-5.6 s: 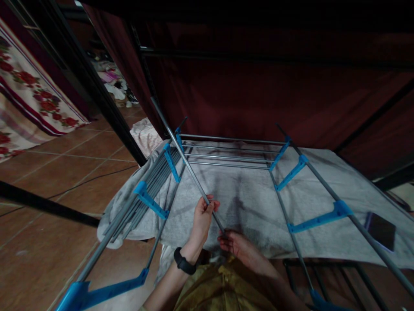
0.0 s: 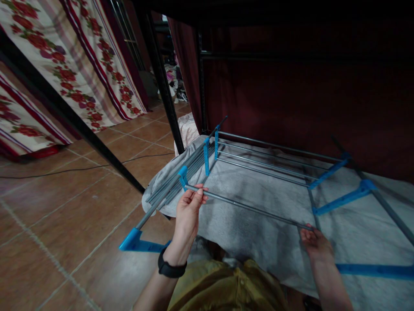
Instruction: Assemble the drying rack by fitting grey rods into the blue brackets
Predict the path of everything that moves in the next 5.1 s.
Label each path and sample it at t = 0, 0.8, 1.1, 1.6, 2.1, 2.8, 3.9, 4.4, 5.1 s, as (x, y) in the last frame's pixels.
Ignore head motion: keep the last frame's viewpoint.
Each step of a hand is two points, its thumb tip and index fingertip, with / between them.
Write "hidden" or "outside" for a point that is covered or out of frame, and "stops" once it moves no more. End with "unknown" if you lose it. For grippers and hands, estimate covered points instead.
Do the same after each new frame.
grey metal rod: (246, 206) (228, 200) (226, 199) (224, 198) (221, 197) (215, 193) (205, 183) (208, 177) (226, 173)
left hand: (204, 190)/(203, 187) (221, 194)/(218, 190) (223, 196)/(218, 189) (224, 197)/(219, 189) (226, 196)/(221, 190) (226, 196)/(221, 190) (230, 200)/(225, 194) (236, 206)/(230, 199) (241, 216)/(237, 208)
right hand: (311, 232)/(313, 228) (300, 230)/(304, 231) (297, 231)/(303, 231) (297, 232)/(301, 233) (294, 233)/(299, 233) (286, 232)/(283, 231) (267, 243)/(267, 240) (255, 246)/(254, 248) (234, 253)/(235, 248)

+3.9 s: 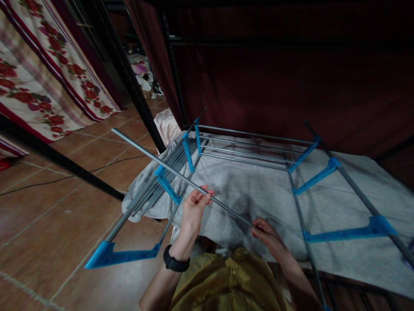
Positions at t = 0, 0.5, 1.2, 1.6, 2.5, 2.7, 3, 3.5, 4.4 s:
grey metal rod: (188, 181) (190, 174) (208, 168) (212, 169) (223, 187) (222, 200) (221, 209) (226, 215) (243, 207)
left hand: (213, 194)/(208, 189) (219, 199)/(214, 193) (226, 208)/(222, 201) (226, 213)/(222, 205) (204, 220)/(207, 215) (201, 224)/(205, 218) (200, 224)/(205, 219) (205, 222)/(209, 219) (209, 209)/(215, 206)
right hand: (253, 229)/(253, 226) (242, 234)/(242, 236) (222, 245)/(223, 239) (217, 246)/(219, 240) (250, 203)/(247, 202) (260, 199)/(258, 196) (270, 197)/(270, 195) (278, 198)/(280, 198) (285, 208)/(289, 210)

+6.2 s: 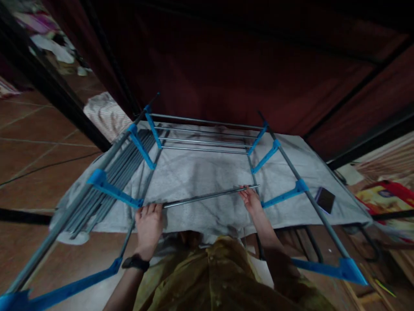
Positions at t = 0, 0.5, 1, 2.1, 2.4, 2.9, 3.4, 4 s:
left hand: (159, 213)/(163, 206) (150, 213)/(147, 210) unknown
right hand: (246, 187)/(247, 188) (253, 183)/(254, 183) (257, 180)/(261, 179) (254, 188)/(257, 189) (254, 189)/(257, 189) stops

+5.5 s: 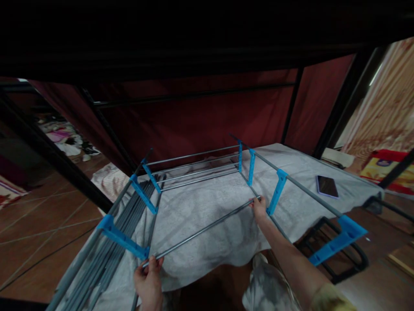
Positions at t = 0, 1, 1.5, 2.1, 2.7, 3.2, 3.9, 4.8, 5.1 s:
grey metal rod: (207, 228) (201, 231) (207, 221) (214, 212) (211, 207) (211, 206) (199, 203) (204, 202) (198, 208)
right hand: (254, 197)/(259, 197) (255, 198)/(261, 198) (260, 201)/(265, 197) (259, 200)/(265, 196) (254, 197)/(257, 195) (253, 194)/(252, 193) (238, 191)/(240, 190) (230, 191)/(233, 192) (230, 193)/(231, 192)

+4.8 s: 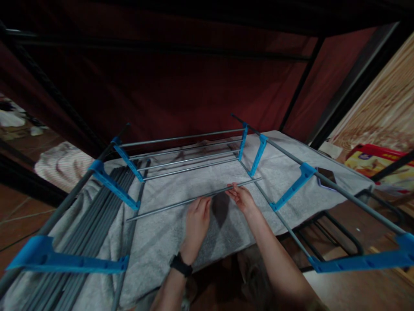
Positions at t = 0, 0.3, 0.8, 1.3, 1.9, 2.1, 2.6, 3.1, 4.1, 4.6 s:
grey metal rod: (201, 198) (193, 204) (193, 205) (194, 205) (197, 203) (204, 199) (209, 198) (210, 195) (206, 198) (195, 195)
left hand: (210, 205)/(211, 201) (201, 207)/(208, 197) (200, 206)/(207, 198) (198, 206)/(204, 200) (198, 205)/(202, 201) (196, 206)/(202, 202) (196, 207)/(203, 202) (190, 205)/(197, 202) (195, 204)/(200, 198) (189, 200)/(194, 196)
right hand: (232, 184)/(235, 185) (231, 186)/(233, 185) (230, 186)/(233, 185) (228, 186)/(231, 186) (235, 184)/(236, 184) (240, 184)/(239, 183) (234, 187)/(235, 186) (235, 187)/(236, 185) (232, 187)/(234, 186) (243, 179)/(243, 179)

